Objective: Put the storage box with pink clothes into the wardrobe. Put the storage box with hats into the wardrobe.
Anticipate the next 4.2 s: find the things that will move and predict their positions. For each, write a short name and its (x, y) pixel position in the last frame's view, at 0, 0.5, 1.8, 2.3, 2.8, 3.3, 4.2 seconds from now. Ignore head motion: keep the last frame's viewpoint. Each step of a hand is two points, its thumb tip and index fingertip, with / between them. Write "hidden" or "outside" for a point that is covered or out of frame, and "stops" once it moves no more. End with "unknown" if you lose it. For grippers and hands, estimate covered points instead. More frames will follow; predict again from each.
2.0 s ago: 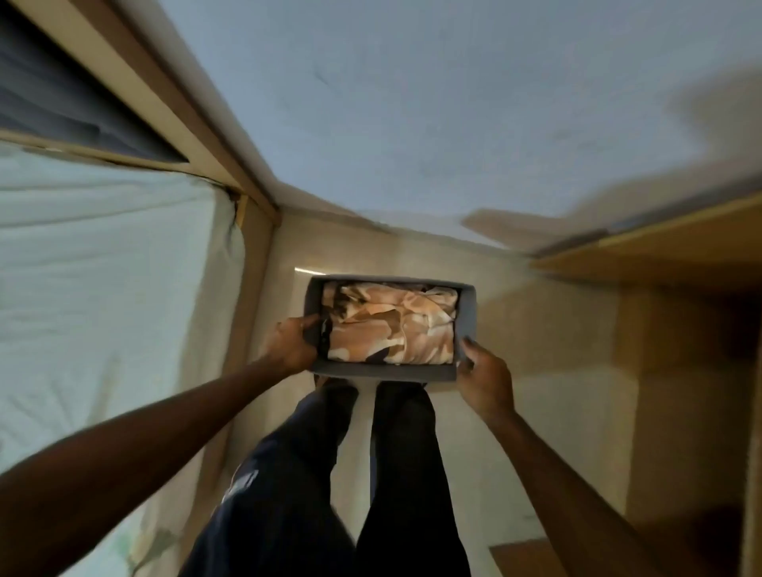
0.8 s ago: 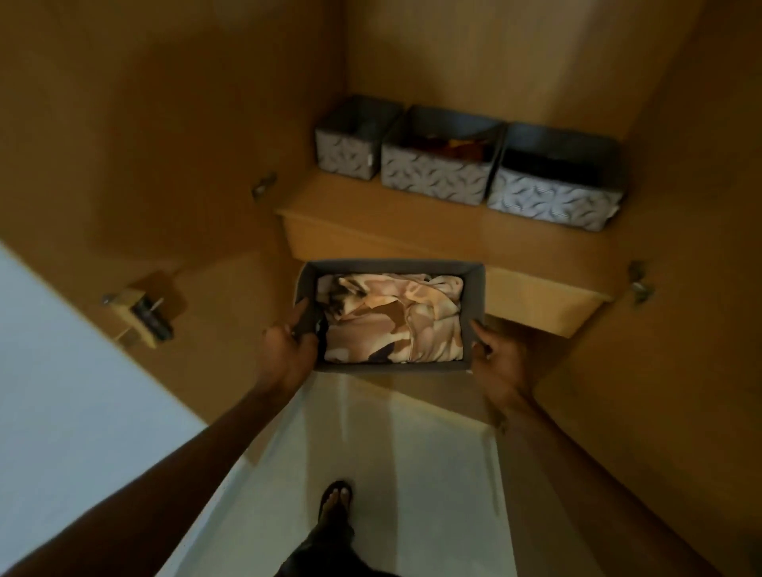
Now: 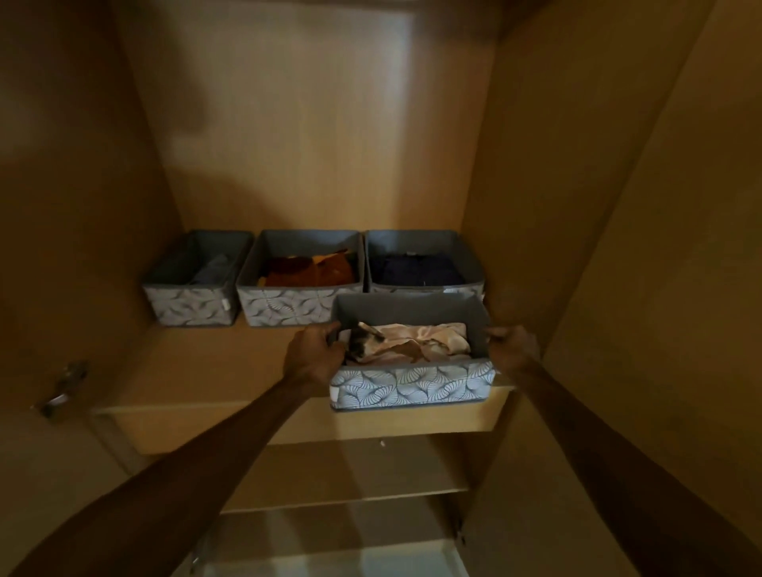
grey patterned storage box with pink clothes: (411, 352) (441, 341) (441, 336) stops
left hand: (344, 338)/(342, 344) (404, 342)/(395, 337) (383, 347)/(383, 343) (353, 379)/(350, 366) (287, 562)/(281, 548) outside unknown
right hand: (493, 339)/(480, 331) (505, 349)/(500, 344) (491, 359)/(503, 334) (427, 384)/(433, 359) (356, 510)/(347, 488) outside unknown

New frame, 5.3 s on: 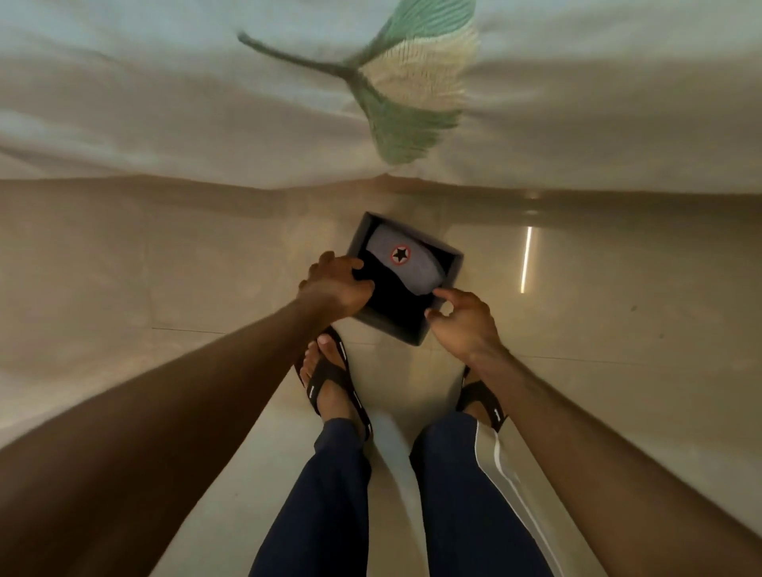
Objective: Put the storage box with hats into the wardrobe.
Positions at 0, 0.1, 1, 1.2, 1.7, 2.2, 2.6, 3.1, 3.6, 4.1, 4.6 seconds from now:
small grey storage box with star-logo hats: (399, 276) (400, 277) outside hidden hidden hidden hidden hidden hidden hidden hidden

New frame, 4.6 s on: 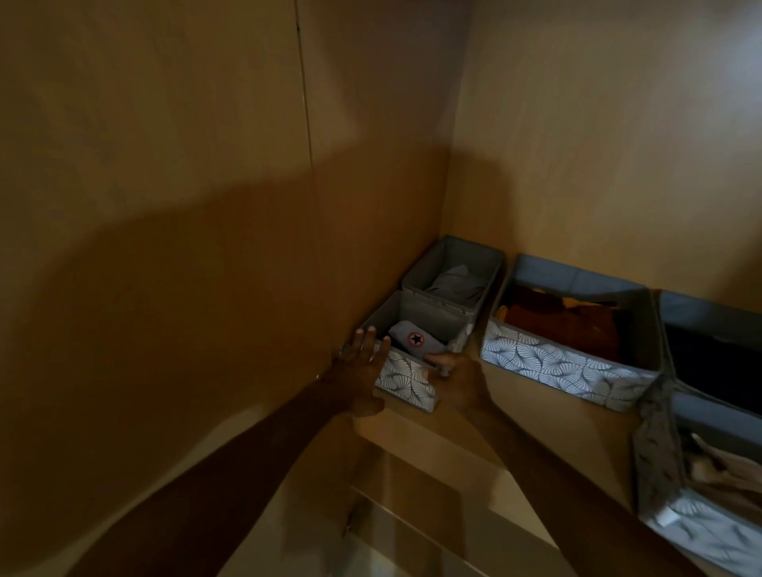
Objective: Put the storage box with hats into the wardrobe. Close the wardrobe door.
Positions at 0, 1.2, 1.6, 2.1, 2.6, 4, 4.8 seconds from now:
left hand: (383, 404)/(386, 336) (386, 469)/(390, 447) outside outside unknown
right hand: (425, 373)/(425, 356) (485, 479)/(485, 457) outside outside unknown

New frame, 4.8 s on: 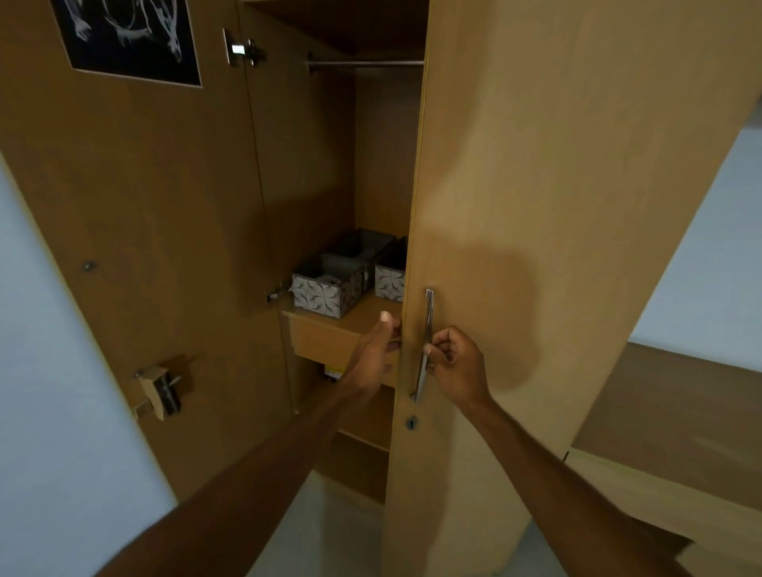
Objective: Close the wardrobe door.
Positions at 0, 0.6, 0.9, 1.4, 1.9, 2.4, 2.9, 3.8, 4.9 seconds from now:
wooden wardrobe door with keyhole: (536, 262) (466, 218) (459, 206) (280, 330) stops
wooden wardrobe door with poster and latch: (161, 250) (161, 250) (161, 250) (161, 250) (161, 250) (161, 250) (228, 233) (340, 223) (334, 222)
left hand: (386, 311)/(412, 320) (389, 261)/(415, 270) (397, 251)/(419, 262) (392, 274)/(397, 272) (250, 338)/(252, 333) (63, 321)/(58, 311) (112, 315)/(137, 319) (360, 296)/(360, 297) (392, 276)/(393, 275)
right hand: (426, 347)/(430, 349) (416, 296)/(420, 299) (421, 287)/(423, 287) (422, 294)/(422, 288) (305, 338)/(302, 334) (132, 320)/(128, 315) (162, 315)/(167, 312) (371, 275)/(397, 254) (406, 262)/(421, 224)

